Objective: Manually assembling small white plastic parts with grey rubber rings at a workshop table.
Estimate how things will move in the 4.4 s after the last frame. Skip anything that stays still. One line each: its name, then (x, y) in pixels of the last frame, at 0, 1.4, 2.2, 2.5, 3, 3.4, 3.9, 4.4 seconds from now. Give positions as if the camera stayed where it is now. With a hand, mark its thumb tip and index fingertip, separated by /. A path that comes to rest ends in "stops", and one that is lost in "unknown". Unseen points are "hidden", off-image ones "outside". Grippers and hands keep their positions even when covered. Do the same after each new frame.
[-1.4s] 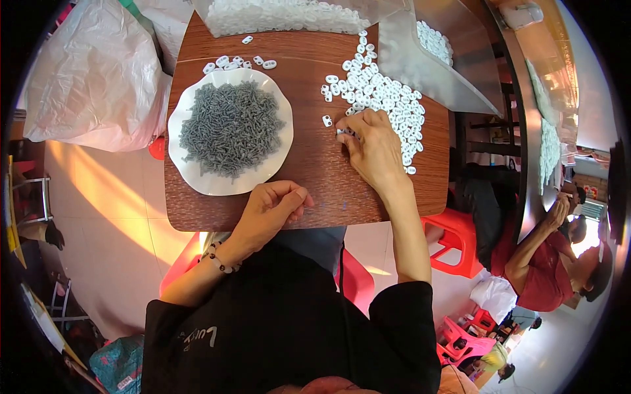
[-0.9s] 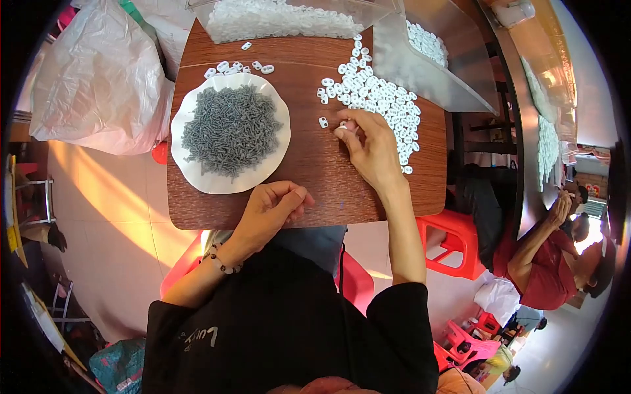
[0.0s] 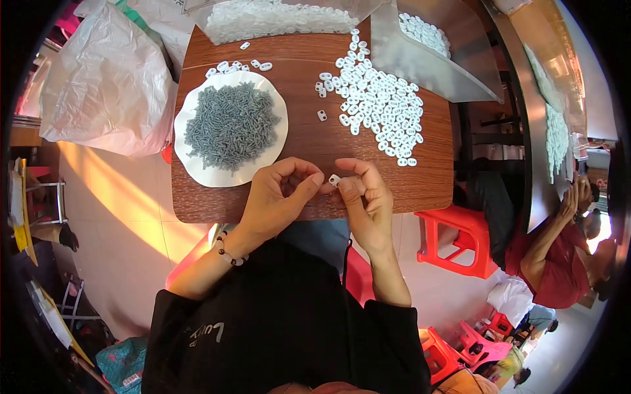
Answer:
small white plastic cord-lock insert: (334, 180) hidden hidden (341, 187) (330, 183) (300, 165) hidden hidden
left hand: (318, 178)/(323, 180) (317, 195)/(327, 207) (317, 201)/(317, 203) (256, 155)/(257, 140) (243, 136)/(241, 133) (229, 123)/(231, 127) (252, 141)/(255, 150) (274, 161)/(280, 165)
right hand: (344, 181)/(339, 165) (331, 208)/(332, 202) (326, 200)/(326, 200) (347, 184)/(342, 187) (336, 181)/(333, 183) (308, 163)/(304, 155) (263, 147)/(262, 140) (288, 163)/(287, 159)

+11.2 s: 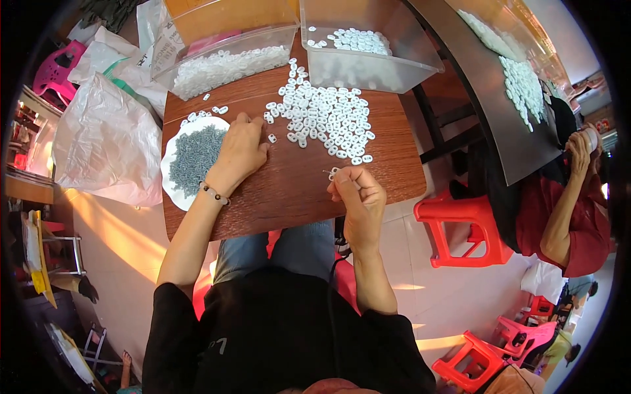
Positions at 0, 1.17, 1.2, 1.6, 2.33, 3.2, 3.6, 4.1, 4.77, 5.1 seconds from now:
small white plastic cord-lock insert: (334, 173) (322, 174) (322, 175) (317, 174) (297, 183) (285, 211) (282, 215) (275, 220) (277, 213) (275, 213)
small grey spring: (326, 172) (314, 172) (314, 172) (309, 173) (288, 181) (277, 212) (274, 214) (272, 214) stops
white oval plastic shell: hidden (285, 146) (284, 146) (290, 165) (280, 194) (261, 213) (261, 214) (269, 209) (274, 215) (263, 213)
left hand: (263, 143)/(262, 127) (282, 150)/(281, 147) (283, 149)/(281, 146) (286, 170)/(293, 173) (270, 189)/(280, 192) (250, 213)/(265, 204) (250, 213)/(264, 205) (260, 211)/(270, 203) (266, 221)/(275, 218) (251, 213)/(263, 212)
right hand: (341, 173)/(334, 179) (327, 174)/(322, 179) (327, 174)/(322, 179) (323, 175)/(316, 178) (302, 184)/(298, 189) (292, 208)/(288, 211) (289, 211)/(285, 216) (282, 216)/(275, 222) (284, 209)/(279, 215) (280, 211)/(277, 216)

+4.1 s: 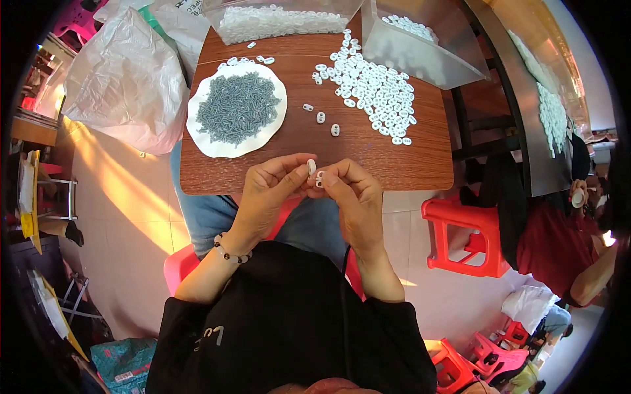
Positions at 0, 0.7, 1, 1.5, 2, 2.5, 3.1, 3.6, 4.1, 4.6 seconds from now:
small white plastic cord-lock insert: (320, 179) (321, 173) (320, 173) (313, 175) (314, 174) (311, 174) (306, 179) (309, 195) stops
small grey spring: (318, 172) (313, 172) (311, 172) (306, 174) (307, 173) (304, 172) hidden hidden hidden hidden
white oval plastic shell: (312, 167) (315, 176) (301, 171) (298, 170) (299, 170) (298, 169) (300, 177) (305, 193) stops
left hand: (303, 167)/(313, 161) (306, 180)/(313, 179) (289, 169)/(301, 170) (287, 164)/(301, 170) (287, 167)/(301, 168) (287, 166)/(301, 168) (287, 179)/(298, 177) (293, 192)/(301, 193) (291, 193)/(300, 199) (297, 199)/(304, 197)
right hand: (330, 176)/(319, 181) (330, 170)/(322, 176) (326, 171)/(320, 176) (319, 175)/(319, 180) (320, 174)/(320, 179) (317, 174)/(318, 179) (309, 184)/(311, 183) (306, 204)/(286, 172) (308, 208)/(290, 181) (305, 210)/(287, 180)

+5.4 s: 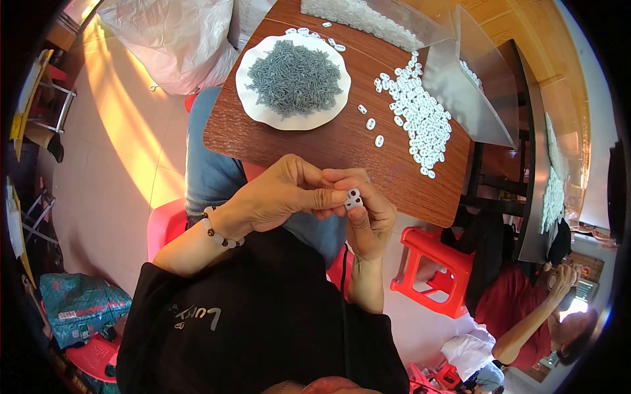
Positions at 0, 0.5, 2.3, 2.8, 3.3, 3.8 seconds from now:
small white plastic cord-lock insert: (356, 200) (352, 197) (370, 170) (374, 164) (367, 155) (364, 155)
white oval plastic shell: (352, 199) (348, 197) (367, 169) (372, 164) (366, 154) (362, 154)
left hand: (343, 193)/(348, 201) (334, 193)/(343, 192) (357, 166)/(364, 175) (363, 161)/(371, 167) (361, 155)/(363, 160) (354, 155)/(356, 162)
right hand: (353, 212)/(337, 181) (351, 208)/(333, 178) (382, 177)/(360, 150) (385, 170)/(367, 142) (367, 159)/(359, 138) unknown

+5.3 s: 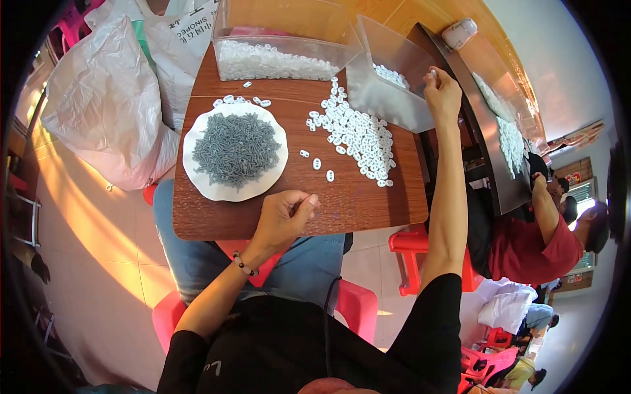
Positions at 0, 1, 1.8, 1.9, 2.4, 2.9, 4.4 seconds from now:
left hand: (314, 199)/(317, 207) (315, 207)/(316, 210) (316, 205)/(316, 211) (316, 206)/(316, 211) (316, 206)/(315, 212) (313, 204)/(313, 209) (319, 229)/(328, 228)
right hand: (430, 73)/(435, 66) (314, 92)/(329, 82) (327, 110)/(328, 101) (327, 104)/(326, 97) (310, 144)/(301, 135) (314, 148)/(309, 140) (321, 220)/(320, 219)

